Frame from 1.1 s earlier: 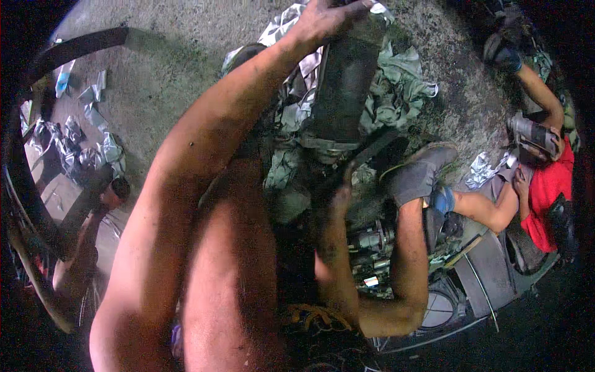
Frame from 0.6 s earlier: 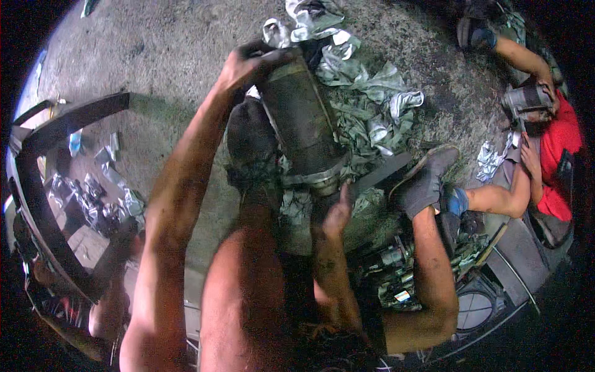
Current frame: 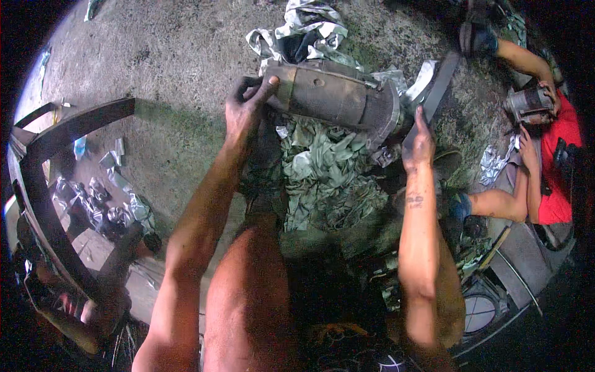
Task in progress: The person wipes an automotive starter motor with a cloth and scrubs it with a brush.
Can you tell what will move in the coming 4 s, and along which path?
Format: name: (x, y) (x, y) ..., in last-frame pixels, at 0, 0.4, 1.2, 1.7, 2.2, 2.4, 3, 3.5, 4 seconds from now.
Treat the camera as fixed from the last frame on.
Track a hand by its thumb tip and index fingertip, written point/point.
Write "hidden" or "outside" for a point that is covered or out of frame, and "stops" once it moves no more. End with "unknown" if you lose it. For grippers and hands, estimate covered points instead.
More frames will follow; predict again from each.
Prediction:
dark metal starter motor: (330, 98) (330, 107) (342, 104) (338, 103) (340, 107) stops
long flat metal blade: (440, 86) (448, 118) (351, 215) (349, 187) (346, 178) (360, 161) (435, 234) outside hidden
left hand: (274, 80)/(269, 84) (279, 115)/(269, 106) (305, 89)/(301, 78) (306, 95)/(302, 81) (221, 53)/(233, 25) (166, 154)/(252, 52) (287, 255)/(323, 201) (331, 252)/(368, 196) (333, 256)/(386, 203)
right hand: (419, 105)/(410, 102) (436, 149)/(436, 148) (353, 264)/(359, 246) (365, 202)/(366, 181) (371, 184)/(374, 178) (373, 177)/(383, 167) (446, 257)/(442, 245) outside unknown

